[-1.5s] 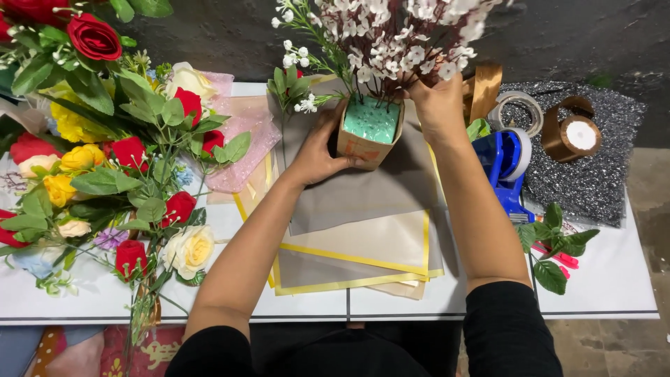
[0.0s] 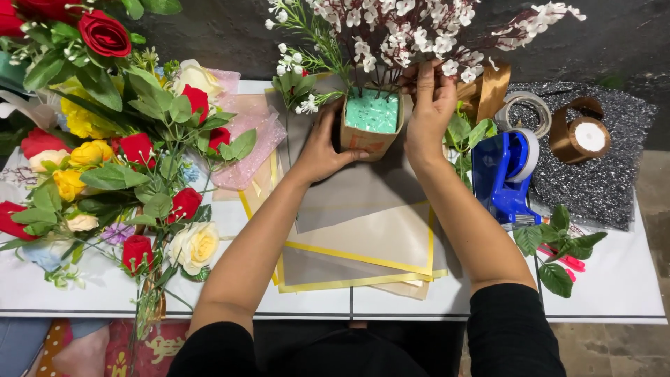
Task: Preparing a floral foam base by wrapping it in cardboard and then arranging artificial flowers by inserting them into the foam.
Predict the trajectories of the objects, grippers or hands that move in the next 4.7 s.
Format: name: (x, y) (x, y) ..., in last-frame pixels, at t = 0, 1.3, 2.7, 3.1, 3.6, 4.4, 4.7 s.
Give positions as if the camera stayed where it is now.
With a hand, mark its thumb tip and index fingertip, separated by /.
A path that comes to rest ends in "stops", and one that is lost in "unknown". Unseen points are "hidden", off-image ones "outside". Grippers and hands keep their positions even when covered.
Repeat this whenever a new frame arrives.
white blossom sprig: (497, 37) (439, 22) stops
red rosebud stem with broad leaves: (195, 103) (195, 103) (262, 36) (257, 37) (295, 52) (235, 68) (252, 91)
left hand: (366, 153)/(343, 97) (283, 142)/(273, 134) (303, 98)/(290, 93) (303, 94)/(297, 97) (315, 104)/(315, 104) (277, 133)/(278, 128) (235, 142)/(238, 142)
right hand: (427, 68)/(425, 71) (374, 139)/(377, 134) (377, 143)/(380, 133) (335, 177)/(334, 161) (334, 181)/(329, 175) stops

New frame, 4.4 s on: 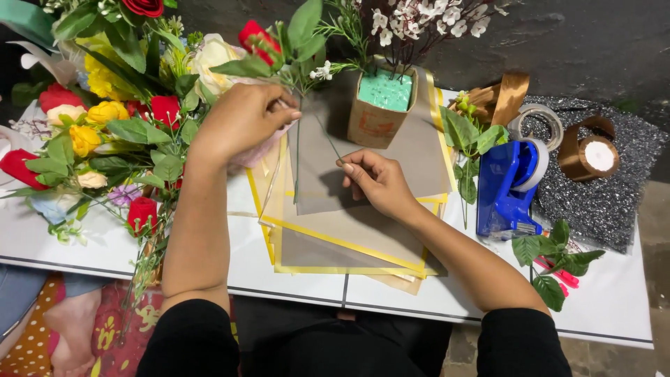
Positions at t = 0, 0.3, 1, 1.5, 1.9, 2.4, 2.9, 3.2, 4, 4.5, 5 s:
red rosebud stem with broad leaves: (260, 43) (272, 69) (285, 74) (286, 70) (285, 78) (286, 79) (283, 75) (285, 78) (285, 59) (285, 51) (293, 31)
red rosebud stem with leaves: hidden hidden (257, 86) (302, 90) (303, 99) (303, 99) (303, 99) (303, 99) (303, 99) hidden hidden
red rosebud stem with leaves: (165, 110) (165, 110) (165, 110) (165, 110) (165, 110) (173, 113) (255, 49) hidden hidden (225, 36) (231, 51)
left hand: (294, 112)/(295, 107) (249, 118)/(252, 119) (231, 116)/(228, 109) (286, 124)/(279, 103) (272, 111)/(261, 95) (190, 110)/(155, 101) (269, 47)/(244, 23) (250, 73)/(240, 75) (268, 123)/(265, 125) (259, 112)/(257, 102) (295, 133)/(299, 112)
right hand: (347, 164)/(341, 164) (345, 165)/(340, 165) (343, 168)/(337, 166) (344, 164)/(338, 163) (336, 172)/(336, 171) (334, 172)/(335, 173) (334, 173)/(335, 174) (334, 173)/(335, 174) (338, 171)/(339, 170) (342, 165)/(342, 165) (344, 168)/(343, 167)

